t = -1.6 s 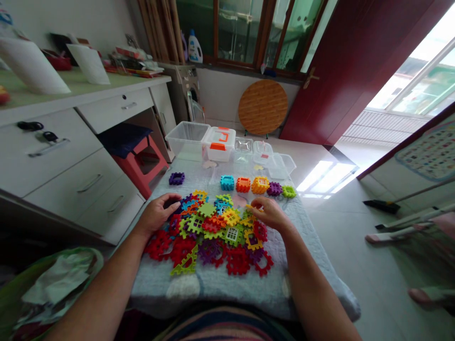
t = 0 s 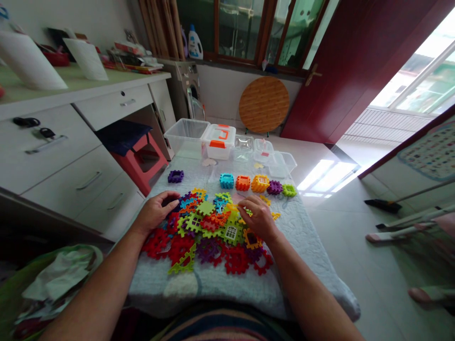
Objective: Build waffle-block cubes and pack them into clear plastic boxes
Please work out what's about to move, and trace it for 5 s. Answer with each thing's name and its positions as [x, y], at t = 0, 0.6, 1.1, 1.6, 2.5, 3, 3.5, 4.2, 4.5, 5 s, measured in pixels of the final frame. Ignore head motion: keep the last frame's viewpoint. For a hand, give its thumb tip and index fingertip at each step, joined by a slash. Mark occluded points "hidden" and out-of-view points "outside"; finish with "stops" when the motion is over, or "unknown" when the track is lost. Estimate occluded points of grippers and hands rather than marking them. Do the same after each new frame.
yellow square waffle piece: [266, 201] [266, 201] [263, 204] [264, 203] [260, 181] [260, 180] hidden hidden hidden hidden
yellow square waffle piece: [247, 211] [268, 201] [264, 200] [264, 199] [262, 179] stops
lime green square waffle piece: [248, 217] [248, 217] [248, 217] [248, 217] [248, 217] [248, 217] [247, 217] [254, 203] [250, 213] [252, 210]
right hand: [240, 207]/[237, 210] [265, 199]/[266, 200] [262, 206]/[265, 196] [262, 205]/[264, 193] [263, 187]/[260, 170] [262, 185]/[259, 169] [247, 224]/[246, 209] [253, 204]/[253, 202] [250, 210]/[251, 209] [257, 217]/[248, 204]

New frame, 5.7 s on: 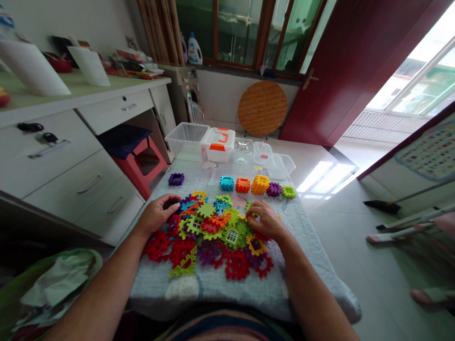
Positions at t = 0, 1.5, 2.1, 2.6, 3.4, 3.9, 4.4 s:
left hand: [181, 204]/[181, 199] [181, 204]/[181, 199] [182, 204]/[181, 199] [181, 204]/[181, 199] [182, 204]/[181, 199] [182, 204]/[182, 199] [197, 200]/[198, 192]
right hand: [250, 218]/[246, 220] [271, 211]/[268, 211] [249, 220]/[245, 220] [259, 207]/[258, 207] [253, 213]/[255, 201] [255, 215]/[253, 198] [252, 215]/[250, 196]

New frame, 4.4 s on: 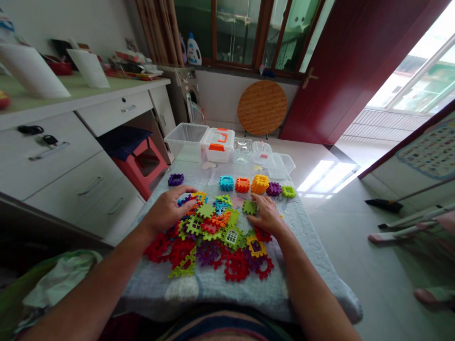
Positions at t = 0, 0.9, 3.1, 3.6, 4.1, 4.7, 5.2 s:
lime green square waffle piece: [250, 207] [253, 209] [192, 179] stops
left hand: [196, 200]/[197, 193] [252, 216]/[254, 206] [186, 183]/[192, 169] [176, 189]/[183, 181] unknown
right hand: [251, 215]/[250, 196] [267, 205]/[261, 201] stops

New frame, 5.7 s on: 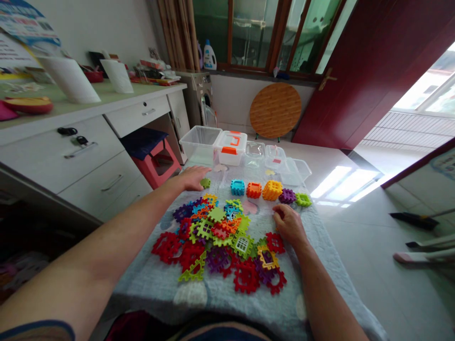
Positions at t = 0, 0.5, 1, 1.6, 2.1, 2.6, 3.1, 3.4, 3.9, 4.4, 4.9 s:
solid lime green waffle piece: [217, 215] [217, 215] [217, 215] [217, 215] [217, 215] [217, 215] [215, 207] [207, 212] [207, 210] [207, 210] hidden
lime green lattice waffle piece: [205, 228] [205, 228] [205, 228] [205, 228] [205, 228] [205, 228] [205, 228] [205, 228] [206, 231] [199, 214] [206, 210]
left hand: [202, 189]/[211, 171] [202, 189]/[213, 177] [202, 190]/[215, 178] [204, 190]/[207, 178] [200, 224]/[202, 211] [209, 227]/[219, 209] [212, 218]/[221, 200] [205, 220]/[210, 201] [205, 242]/[212, 223] [198, 226]/[204, 206] [208, 221]/[208, 204]

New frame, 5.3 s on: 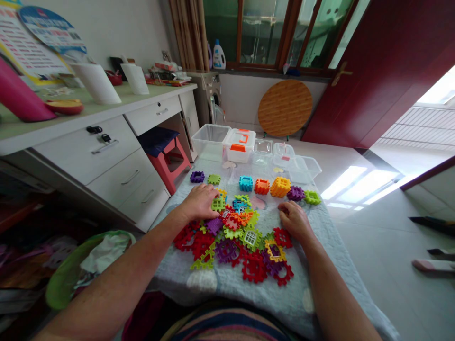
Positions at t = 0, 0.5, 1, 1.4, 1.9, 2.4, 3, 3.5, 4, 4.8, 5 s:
lime green lattice waffle piece: [218, 203] [218, 203] [218, 204] [219, 203] [213, 173] [216, 177] stops
lime green triangular waffle piece: [205, 260] [205, 260] [205, 260] [205, 260] [205, 260] [205, 260] [205, 260] [206, 256] [203, 239] [191, 233] [191, 233]
orange waffle piece: hidden hidden hidden hidden hidden [244, 218] [244, 218] [244, 218] [244, 218] [246, 216] [254, 212]
left hand: [217, 214]/[218, 199] [216, 213]/[220, 199] [216, 214]/[219, 200] [217, 214]/[219, 199] [214, 183]/[215, 170] [212, 184]/[217, 174] [212, 185]/[220, 170] [211, 257]/[218, 214] [213, 245]/[216, 219] [189, 214]/[192, 211] [188, 213]/[190, 210]
right hand: [283, 212]/[278, 210] [283, 212]/[278, 211] [283, 212]/[278, 211] [283, 212]/[278, 211] [282, 212]/[278, 211] [283, 212]/[278, 211] [283, 212]/[278, 211] [282, 212]/[278, 210] [278, 211]/[273, 210] [254, 219]/[247, 218] [259, 217]/[255, 215]

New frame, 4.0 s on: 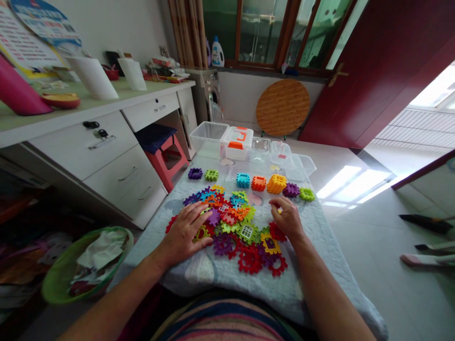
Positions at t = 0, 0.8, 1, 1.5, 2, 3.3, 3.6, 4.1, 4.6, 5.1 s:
lime green triangular waffle piece: [200, 233] [189, 226] stops
green waffle piece with white window: [246, 232] [246, 232] [246, 232] [246, 232] [246, 232] [245, 228] [261, 206] [269, 200] [267, 209] [262, 210]
orange waffle piece: [241, 213] [242, 211] [251, 207] [262, 211] [261, 212] [257, 201] [257, 201] [257, 201] [257, 201] hidden
left hand: [210, 239]/[213, 213] [187, 208]/[190, 205] [186, 207]/[188, 205] [186, 207]/[188, 206] [187, 208]/[189, 206] [187, 207]/[189, 206] [184, 205]/[189, 205] [176, 203]/[185, 204] stops
right hand: [274, 206]/[269, 205] [250, 214]/[243, 213] [255, 211]/[251, 210] [259, 212]/[257, 209] [254, 213]/[252, 204] [245, 225]/[248, 224] [262, 207]/[265, 208] [275, 203]/[271, 199] [259, 215]/[262, 207] [260, 216]/[258, 202]

